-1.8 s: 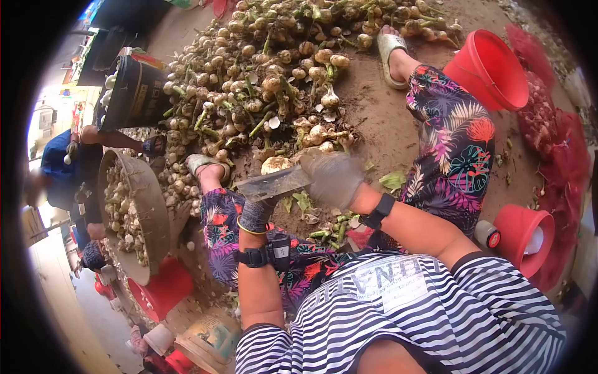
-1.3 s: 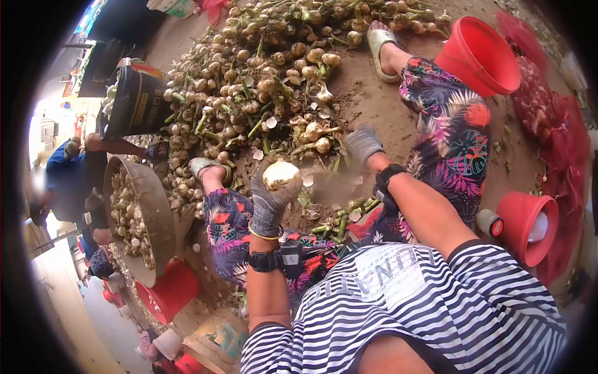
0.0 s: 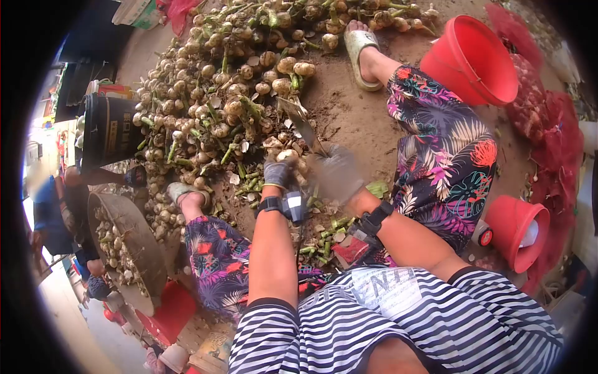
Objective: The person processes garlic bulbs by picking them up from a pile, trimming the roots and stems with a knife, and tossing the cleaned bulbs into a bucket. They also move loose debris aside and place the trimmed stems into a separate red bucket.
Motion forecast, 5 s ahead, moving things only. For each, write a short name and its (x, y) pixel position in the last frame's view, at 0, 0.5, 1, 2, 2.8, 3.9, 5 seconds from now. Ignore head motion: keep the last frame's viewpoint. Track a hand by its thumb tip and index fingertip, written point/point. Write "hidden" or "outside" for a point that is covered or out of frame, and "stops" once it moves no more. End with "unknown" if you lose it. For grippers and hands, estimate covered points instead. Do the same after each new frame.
broad-bladed knife: (304, 129) (256, 239) (315, 156) (287, 140) (260, 216) (287, 160) (284, 174)
garlic bulb: (288, 157) (245, 240) (258, 263) hidden hidden hidden hidden
garlic bulb: hidden hidden hidden (255, 156) (252, 233) (246, 217) hidden
garlic bulb: hidden (279, 151) (279, 151) (279, 151) (279, 151) (279, 151) (263, 174)
left hand: (294, 157)/(289, 152) (257, 234)/(253, 221) (282, 243)/(265, 225) (268, 155)/(257, 154) (267, 248)/(263, 225) (259, 222)/(247, 208) (269, 194)/(271, 180)
right hand: (310, 161)/(313, 158) (295, 234)/(291, 220) (322, 185)/(329, 179) (297, 170)/(300, 166) (294, 216)/(293, 208) (308, 179)/(310, 172) (301, 187)/(305, 181)

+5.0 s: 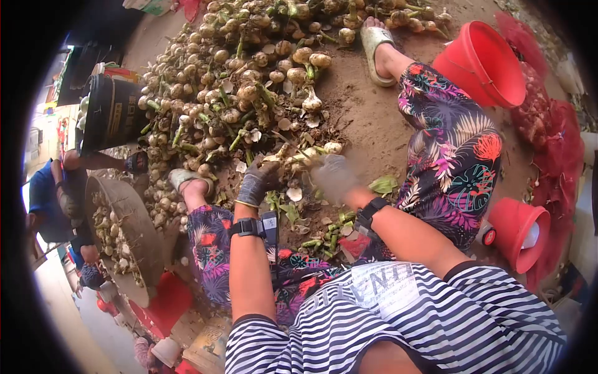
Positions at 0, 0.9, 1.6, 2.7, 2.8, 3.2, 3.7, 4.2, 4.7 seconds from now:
broad-bladed knife: (297, 161) (262, 227) (304, 155) (285, 162) (271, 194) (270, 191) (269, 187) (300, 139) (295, 198)
garlic bulb: (270, 164) (263, 180) (262, 187) hidden hidden hidden hidden hidden hidden
garlic bulb: (309, 154) (309, 154) (309, 154) (269, 169) (266, 173) (282, 204) (262, 204) hidden hidden
garlic bulb: hidden hidden hidden hidden hidden hidden hidden (285, 160) (262, 194)
left hand: (279, 181)/(282, 167) (274, 223)/(265, 208) (269, 223)/(263, 208) (282, 179)/(278, 163) (280, 199)/(274, 185) (298, 222)/(287, 206) (248, 210)/(253, 199) (301, 166)/(282, 152) (273, 202)/(260, 186)
right hand: (314, 175)/(317, 170) (301, 220)/(299, 207) (319, 173)/(320, 161) (311, 175)/(316, 168) (306, 194)/(309, 184) (322, 191)/(325, 184) (303, 199)/(305, 191) (315, 171)/(318, 164) (308, 207)/(312, 203)

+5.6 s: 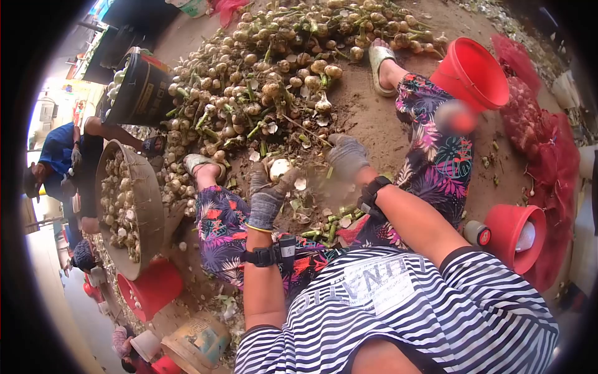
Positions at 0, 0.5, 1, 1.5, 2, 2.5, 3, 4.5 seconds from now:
broad-bladed knife: (310, 132) (306, 130) (301, 129) (302, 148) (277, 195) (305, 134) hidden hidden
garlic bulb: (338, 144) (338, 144) (316, 159) (289, 176) (279, 175) (269, 174) hidden hidden
garlic bulb: hidden hidden hidden hidden hidden hidden (212, 105) (285, 171)
left hand: (278, 172)/(280, 166) (152, 172)/(161, 144) (323, 139)/(323, 134) (300, 182)/(302, 178) (290, 192)/(283, 178) (279, 173)/(276, 170) (239, 107)/(224, 101) (303, 180)/(295, 159)
right hand: (330, 151)/(331, 148) (312, 163)/(315, 161) (318, 144)/(320, 140) (324, 164)/(323, 159) (305, 189)/(307, 178) (317, 150)/(321, 146) (322, 152)/(321, 149) (342, 146)/(347, 144)

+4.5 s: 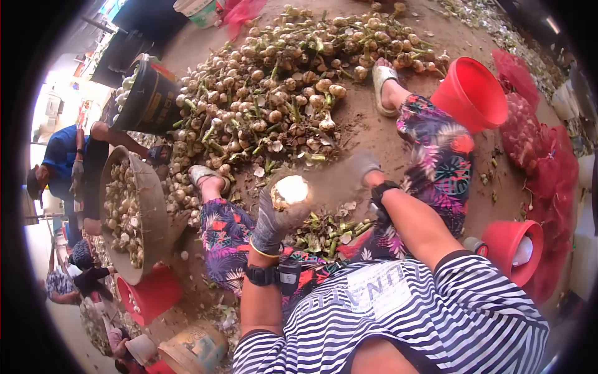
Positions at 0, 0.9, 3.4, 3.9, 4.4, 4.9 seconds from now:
broad-bladed knife: hidden hidden (324, 143) (320, 134) (316, 127) (319, 133)
garlic bulb: (291, 191) (231, 197) hidden hidden hidden hidden
left hand: (307, 200)/(300, 180) (209, 199)/(220, 175) (289, 183)/(287, 177) (214, 131)/(218, 119) (324, 182)/(322, 172) (279, 164)/(273, 162)
right hand: (344, 165)/(349, 163) (329, 180)/(332, 176) (333, 166)/(333, 161) (318, 183)/(319, 177) (327, 155)/(328, 156) (327, 157)/(329, 156)

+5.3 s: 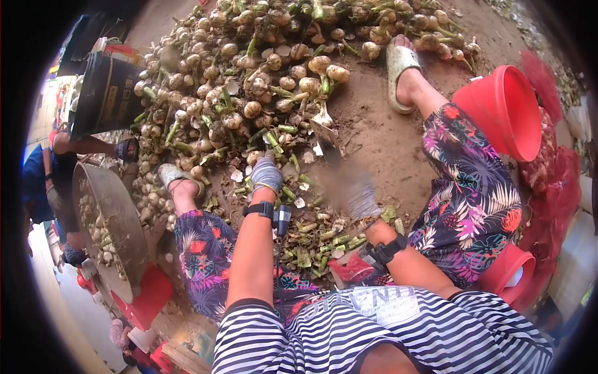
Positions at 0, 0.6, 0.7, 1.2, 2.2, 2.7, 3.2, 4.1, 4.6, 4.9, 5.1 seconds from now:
broad-bladed knife: (326, 143) (330, 136) (330, 137) (351, 136) (352, 151) (353, 157) (364, 147) (350, 152) (342, 160) (370, 147) (370, 142)
handful of garlic scraps: hidden (282, 142) (280, 144) (306, 130) hidden hidden hidden hidden hidden hidden hidden
left hand: (278, 170)/(270, 157) (299, 155)/(281, 139) (296, 157)/(279, 139) (285, 113)/(316, 105) (337, 107)/(322, 71) (291, 167)/(282, 162) (325, 56)/(310, 46) (243, 76)/(219, 69) (283, 149)/(265, 122) (319, 112)/(303, 94) (347, 79)/(325, 56)
right hand: (328, 179)/(328, 176) (329, 177)/(332, 174) (329, 179)/(332, 176) (341, 171)/(340, 170) (402, 49)/(405, 38) (341, 178)/(343, 181) (347, 170)/(349, 173) (335, 171)/(337, 173) (330, 176)/(331, 179) (348, 161)/(349, 167) (350, 160)/(352, 164)

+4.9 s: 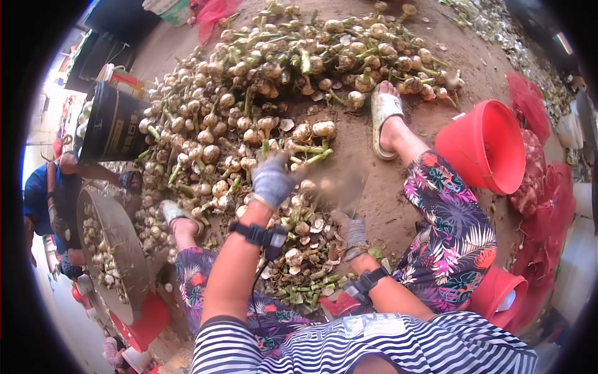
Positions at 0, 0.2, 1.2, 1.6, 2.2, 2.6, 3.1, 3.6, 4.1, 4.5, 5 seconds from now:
broad-bladed knife: (353, 198) (352, 194) (268, 264) (246, 336) (299, 235) (297, 238) (297, 214) (264, 277) (262, 296) (289, 271) (283, 214)
garlic bulb: (324, 130) (326, 130) (243, 271) (244, 268) (255, 275) (186, 301) hidden hidden hidden hidden hidden
long-stemmed garlic bulb: hidden hidden hidden hidden hidden hidden hidden (249, 253) (248, 302) (235, 286) hidden
left hand: (305, 169)/(291, 151) (332, 134)/(313, 110) (256, 304)/(243, 276) (255, 300)/(250, 288) (266, 303)/(252, 283) (183, 332)/(181, 300) (246, 221)/(240, 208) (250, 257)/(249, 251) (267, 313)/(258, 303) (245, 289)/(241, 279) (222, 212)/(238, 212)
right hand: (333, 212)/(334, 217) (334, 211)/(336, 214) (292, 276)/(298, 270) (277, 330)/(276, 321) (319, 241)/(322, 234) (306, 261)/(311, 253) (302, 240)/(305, 242) (272, 280)/(276, 277) (290, 290)/(292, 280) (291, 281)/(294, 273) (297, 244)/(301, 235)

